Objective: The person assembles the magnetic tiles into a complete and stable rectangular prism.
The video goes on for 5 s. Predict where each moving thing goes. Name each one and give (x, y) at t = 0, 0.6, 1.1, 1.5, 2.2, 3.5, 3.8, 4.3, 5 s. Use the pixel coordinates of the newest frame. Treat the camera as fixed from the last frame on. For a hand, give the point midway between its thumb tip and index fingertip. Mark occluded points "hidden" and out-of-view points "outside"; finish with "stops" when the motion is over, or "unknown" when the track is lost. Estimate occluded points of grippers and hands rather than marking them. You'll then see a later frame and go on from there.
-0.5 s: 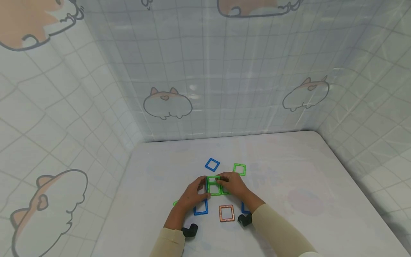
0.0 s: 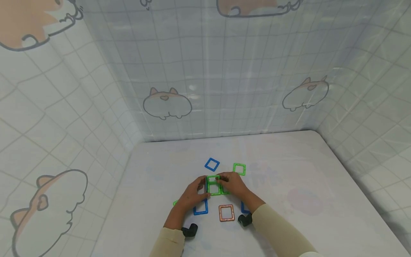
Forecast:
right hand: (210, 181) (213, 180) (222, 176) (228, 173) (234, 168) (239, 168) (240, 168) (242, 162) (242, 164)

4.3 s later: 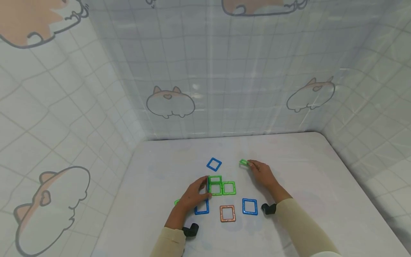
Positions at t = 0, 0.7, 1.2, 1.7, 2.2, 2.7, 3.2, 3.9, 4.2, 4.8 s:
green square magnetic tile: (245, 163) (245, 164) (240, 169) (234, 174) (230, 177) stops
right hand: (244, 163) (244, 164) (240, 169) (233, 174) (229, 176) (228, 177) stops

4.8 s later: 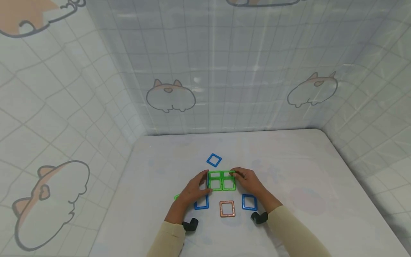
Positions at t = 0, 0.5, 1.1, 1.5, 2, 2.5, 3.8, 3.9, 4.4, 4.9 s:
left hand: (205, 181) (213, 172) (221, 175) (221, 178) (220, 180) (219, 180) (216, 177) (215, 177) (213, 179) (213, 181)
right hand: (226, 174) (226, 174) (226, 175) (226, 175) (226, 174) (225, 174) (234, 177) (235, 178) (237, 196) (240, 202)

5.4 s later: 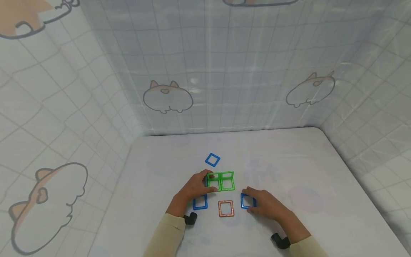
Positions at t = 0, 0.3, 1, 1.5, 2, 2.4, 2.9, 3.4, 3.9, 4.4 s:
blue square magnetic tile: (249, 201) (249, 201) (248, 192) (248, 193) (249, 193) (251, 193) (250, 197) (255, 196) (259, 189) (256, 193)
right hand: (239, 203) (240, 204) (242, 192) (240, 190) (239, 192) (239, 194) (240, 192) (250, 190) (254, 185) (246, 189)

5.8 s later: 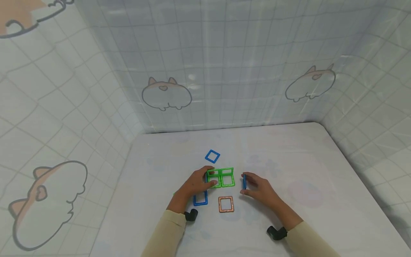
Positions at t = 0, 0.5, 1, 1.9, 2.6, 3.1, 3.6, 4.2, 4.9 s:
blue square magnetic tile: (245, 182) (238, 178) (236, 177) stops
left hand: (210, 176) (219, 169) (227, 170) (226, 172) (226, 172) (219, 169) (204, 167) (203, 173) (193, 173)
right hand: (237, 184) (230, 181) stops

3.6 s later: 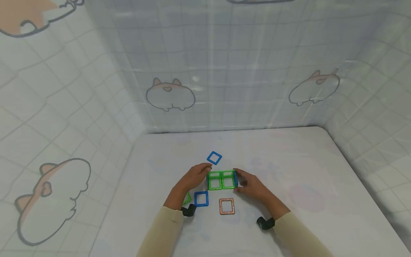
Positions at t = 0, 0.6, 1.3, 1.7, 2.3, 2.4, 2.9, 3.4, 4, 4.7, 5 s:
left hand: (206, 168) (205, 174) (195, 174) (185, 176) (181, 185) (181, 186) (186, 191) (192, 196) (202, 202) (220, 211) (221, 207)
right hand: (228, 181) (228, 181) (229, 182) (230, 184) (234, 188) (234, 191) (231, 206) (224, 210) (225, 214) (225, 210) (224, 207)

